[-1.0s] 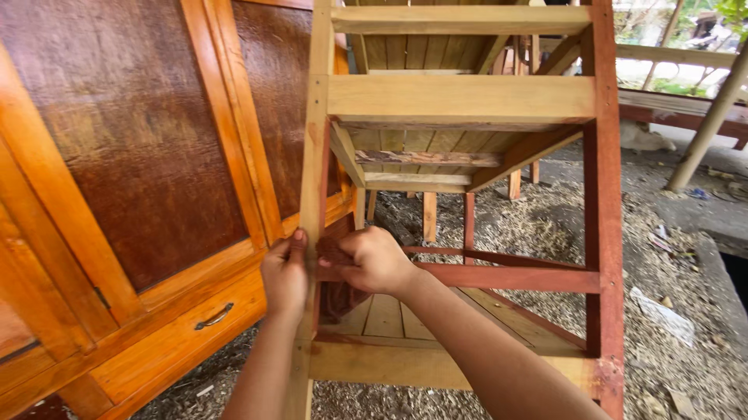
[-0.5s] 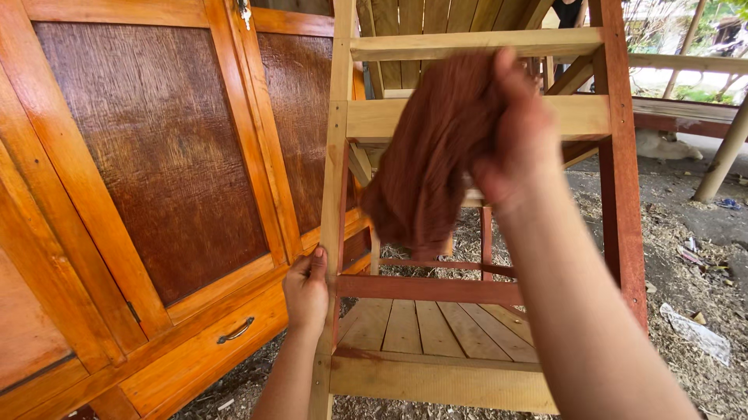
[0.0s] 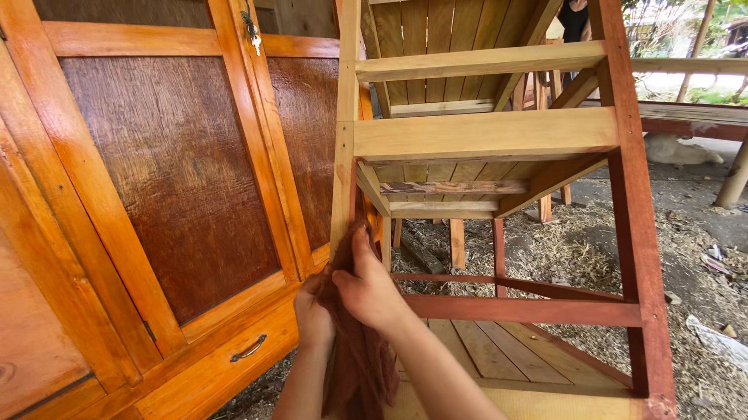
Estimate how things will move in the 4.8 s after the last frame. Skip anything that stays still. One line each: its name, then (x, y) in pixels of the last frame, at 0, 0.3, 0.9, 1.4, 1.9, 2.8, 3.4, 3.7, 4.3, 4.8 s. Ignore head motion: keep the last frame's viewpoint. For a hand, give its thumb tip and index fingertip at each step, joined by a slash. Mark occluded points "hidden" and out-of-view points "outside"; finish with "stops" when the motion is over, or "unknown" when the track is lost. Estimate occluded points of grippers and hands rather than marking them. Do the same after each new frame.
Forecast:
reddish-brown staining rag: (356, 338) (352, 308) (356, 246) (349, 285) (362, 297) (436, 371) (324, 296) (339, 394) (308, 403) (464, 418)
left hand: (327, 258)/(343, 265) (328, 265)/(337, 272) (332, 265)/(339, 291) (328, 270)/(346, 273) (332, 258)/(345, 281) (330, 259)/(343, 269) (308, 335)/(319, 336) (311, 390)/(332, 410) (318, 406)/(327, 399) (315, 403)/outside
right hand: (330, 262)/(357, 208) (344, 218)/(360, 179) (347, 145)/(353, 145) (338, 284)/(360, 267) (346, 305)/(365, 278) (435, 370)/(448, 365) (335, 306)/(330, 273) (359, 408)/(347, 383) (327, 412)/(316, 387) (454, 419)/(455, 419)

